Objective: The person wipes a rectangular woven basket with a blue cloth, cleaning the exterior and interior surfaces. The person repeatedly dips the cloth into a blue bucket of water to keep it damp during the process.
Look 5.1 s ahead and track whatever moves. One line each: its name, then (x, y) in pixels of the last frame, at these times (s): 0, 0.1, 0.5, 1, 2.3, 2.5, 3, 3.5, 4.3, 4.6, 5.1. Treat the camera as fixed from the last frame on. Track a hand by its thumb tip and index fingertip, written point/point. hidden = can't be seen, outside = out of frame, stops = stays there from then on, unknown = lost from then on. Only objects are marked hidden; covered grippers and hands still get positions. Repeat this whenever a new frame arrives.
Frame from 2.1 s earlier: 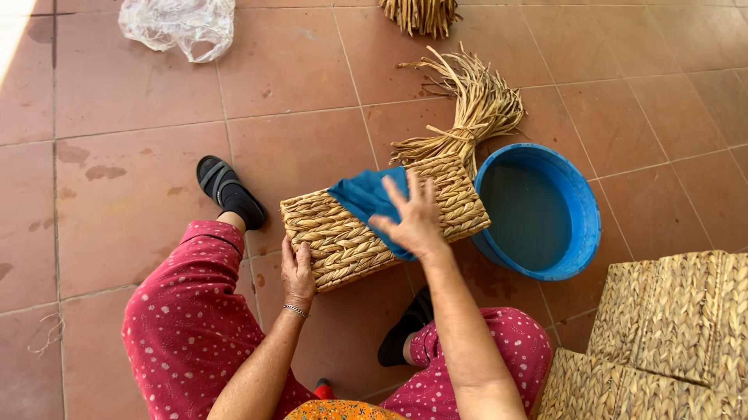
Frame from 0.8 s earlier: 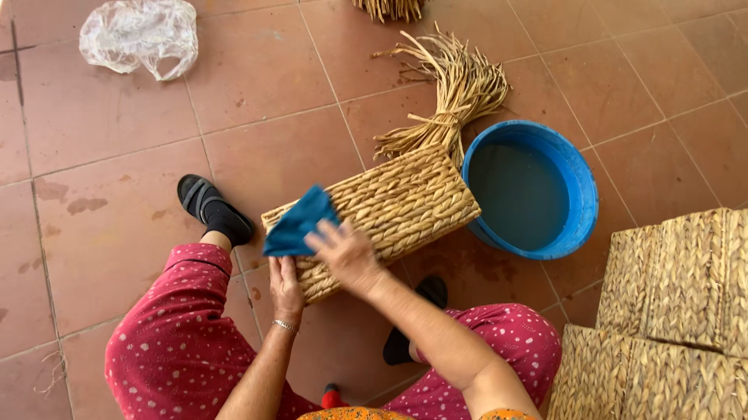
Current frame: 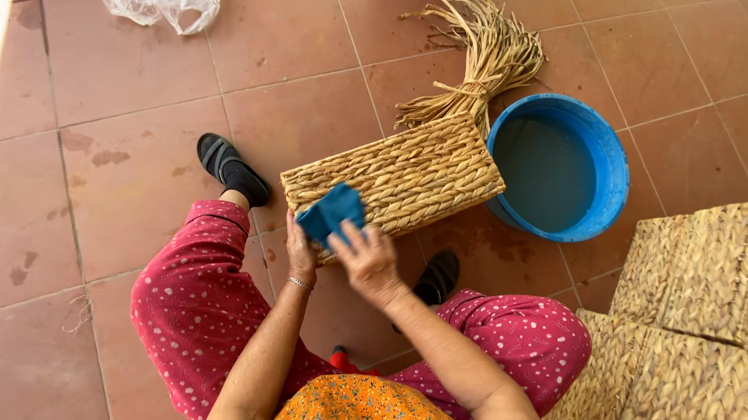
rectangular woven basket: (393, 187) (391, 189) (386, 192) (394, 186) (370, 242) (381, 230) (429, 186) (419, 201) (416, 188) (418, 186) (418, 182)
blue cloth: (332, 216) (376, 196) (420, 188) (428, 186) (494, 199) (485, 190) (510, 143) (459, 158) (417, 155) (396, 191) (384, 202)
left hand: (294, 219)/(290, 208) (297, 218)/(291, 208) (291, 216)/(288, 203) (301, 209)/(295, 199) (433, 131)/(413, 142) (445, 138)/(428, 121) (375, 156)/(354, 128) (336, 140)/(342, 162) (347, 149)/(347, 170) (348, 150)/(346, 171) (341, 145)/(341, 167)
right hand: (349, 250)/(339, 232) (395, 224)/(388, 209) (409, 215)/(409, 206) (428, 215)/(427, 198) (499, 224)/(512, 199) (486, 216)/(498, 193) (517, 167)/(525, 148) (437, 190)/(441, 180) (412, 192)/(414, 180) (419, 211)/(415, 194) (407, 237)/(402, 222)

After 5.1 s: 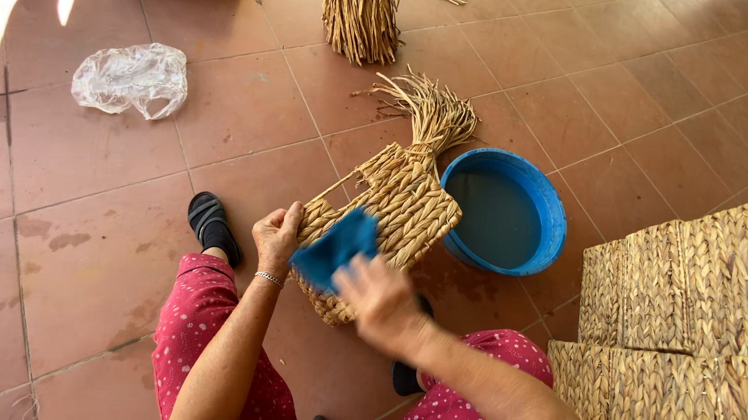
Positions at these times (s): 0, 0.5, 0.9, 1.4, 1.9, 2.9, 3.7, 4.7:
rectangular woven basket: (372, 231) (367, 244) (372, 226) (369, 231) (367, 231) (380, 242) (381, 252) (367, 246)
blue cloth: (337, 250) (419, 187) (338, 280) (407, 221) (409, 223) (349, 234) (373, 178) (413, 185)
left hand: (297, 206)/(298, 226) (297, 212)/(297, 232) (295, 207)/(297, 226) (291, 206)/(295, 223) (292, 209)/(293, 227) (301, 221)/(302, 244) (284, 222)/(313, 246) (294, 218)/(300, 231)
right hand: (362, 279)/(355, 266) (425, 208)/(428, 195) (360, 306)/(351, 291) (407, 256)/(408, 239) (422, 251)/(422, 236) (367, 257)/(363, 242) (391, 196)/(387, 186) (407, 213)/(408, 200)

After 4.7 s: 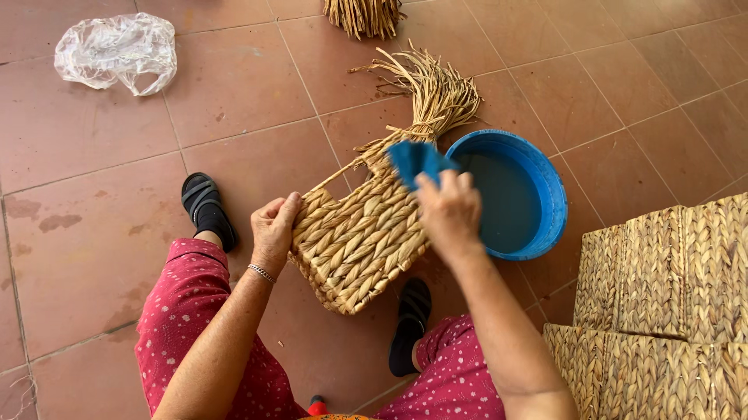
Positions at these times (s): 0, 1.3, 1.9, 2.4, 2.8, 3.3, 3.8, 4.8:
rectangular woven basket: (372, 228) (367, 219) (362, 197) (334, 218) (323, 221) (318, 230) stops
blue cloth: (421, 165) (433, 192) (456, 196) (366, 205) (428, 242) (307, 221) (394, 222) (321, 176)
left hand: (297, 198)/(303, 211) (289, 195)/(295, 205) (267, 207)/(284, 208) (233, 250)/(241, 241) (230, 245)/(235, 246) (214, 257)/(236, 258) (218, 254)/(227, 255) (229, 255)/(243, 257)
right hand: (414, 195)/(416, 180) (439, 221)/(441, 206) (463, 201)/(463, 189) (369, 235)/(372, 217) (418, 243)/(424, 235) (320, 248)/(321, 232) (382, 239)/(385, 229) (320, 201)/(322, 188)

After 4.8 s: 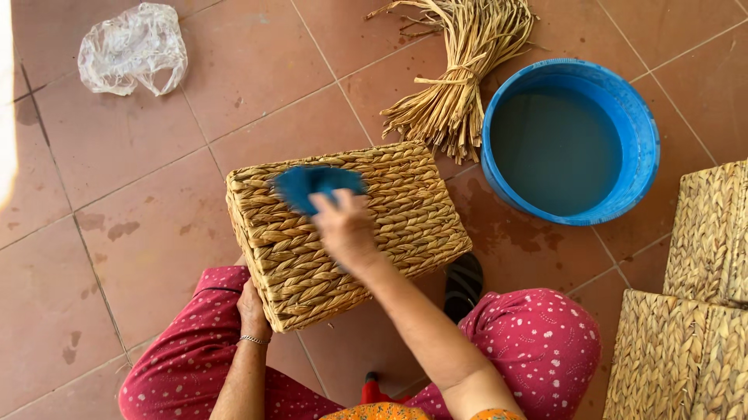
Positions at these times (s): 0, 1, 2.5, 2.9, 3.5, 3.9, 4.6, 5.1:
rectangular woven basket: (345, 231) (343, 226) (344, 223) (337, 219) (345, 221) (342, 220) (393, 230) (397, 251)
blue cloth: (318, 188) (254, 290) (405, 247) (325, 267) (304, 269) (400, 229) (339, 258) (492, 239)
left hand: (251, 274)/(268, 269) (252, 268)/(268, 262) (251, 265)/(268, 261) (255, 267)/(272, 259) (252, 273)/(266, 270) (257, 270)/(268, 270) (299, 262)/(306, 261) (306, 265)/(309, 259)
right hand: (321, 217)/(320, 201) (276, 315)/(269, 296) (395, 276)/(399, 261) (353, 295)/(347, 283) (316, 305)/(314, 284) (401, 243)/(404, 226) (359, 282)/(358, 261) (497, 236)/(506, 228)

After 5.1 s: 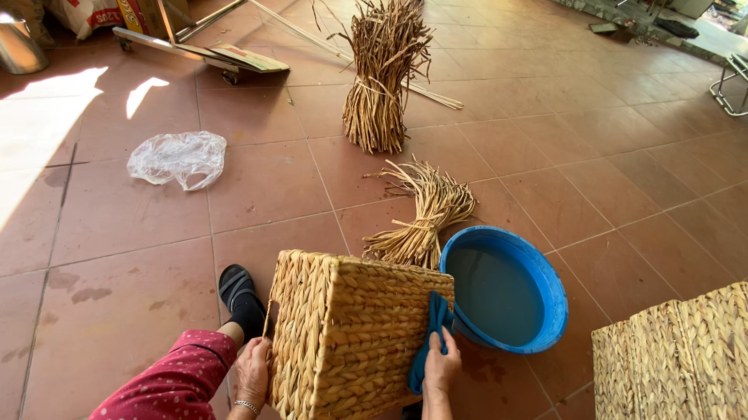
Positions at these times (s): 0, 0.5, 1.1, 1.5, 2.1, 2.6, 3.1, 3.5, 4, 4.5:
rectangular woven basket: (353, 338) (362, 359) (360, 334) (348, 330) (349, 329) (346, 340) (349, 335) (348, 334) (341, 334) (340, 327)
blue cloth: (432, 336) (406, 320) (405, 308) (353, 305) (288, 348) (379, 282) (343, 300) (362, 287) (359, 278) (257, 375)
left hand: (264, 344)/(266, 340) (260, 308)/(276, 318) (284, 303)/(283, 308) (269, 316)/(269, 327) (265, 326)/(262, 336) (266, 326)/(261, 342) (266, 328)/(263, 343) (263, 327)/(261, 341) (241, 326)/(242, 340) (237, 329)/(243, 342)
right hand: (437, 332)/(443, 329) (410, 330)/(413, 317) (406, 328)/(410, 314) (364, 324)/(365, 311) (294, 373)/(295, 363) (369, 300)/(372, 295) (356, 314)/(357, 309) (349, 309)/(349, 304) (371, 292)/(376, 291) (272, 402)/(259, 386)

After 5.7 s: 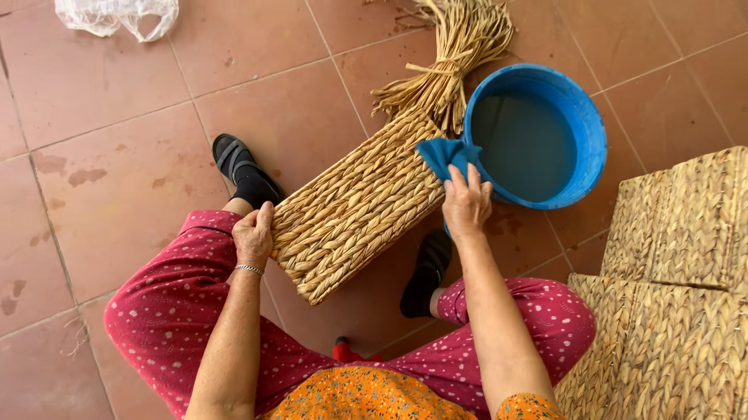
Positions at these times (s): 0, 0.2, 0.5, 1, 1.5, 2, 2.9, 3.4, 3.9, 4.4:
rectangular woven basket: (362, 208) (364, 210) (365, 209) (368, 220) (369, 217) (371, 214) (366, 203) (370, 215) (380, 218) (411, 178)
blue cloth: (450, 160) (425, 175) (306, 225) (393, 134) (354, 174) (324, 223) (333, 257) (484, 182) (497, 194) (482, 216)
left hand: (267, 204)/(269, 216) (273, 202)/(271, 207) (257, 199)/(273, 212) (271, 207)/(273, 221) (268, 206)/(271, 224) (273, 208)/(272, 224) (272, 200)/(270, 216) (284, 203)/(280, 211) (395, 149)/(375, 165) (324, 167)/(333, 175)
right hand: (444, 183)/(443, 169) (414, 209)/(413, 193) (323, 245)/(312, 240) (384, 163)/(384, 153) (385, 187)/(371, 179) (343, 247)/(332, 235) (354, 280)/(339, 267) (484, 184)/(490, 172) (504, 183)/(504, 173) (494, 243)/(484, 224)

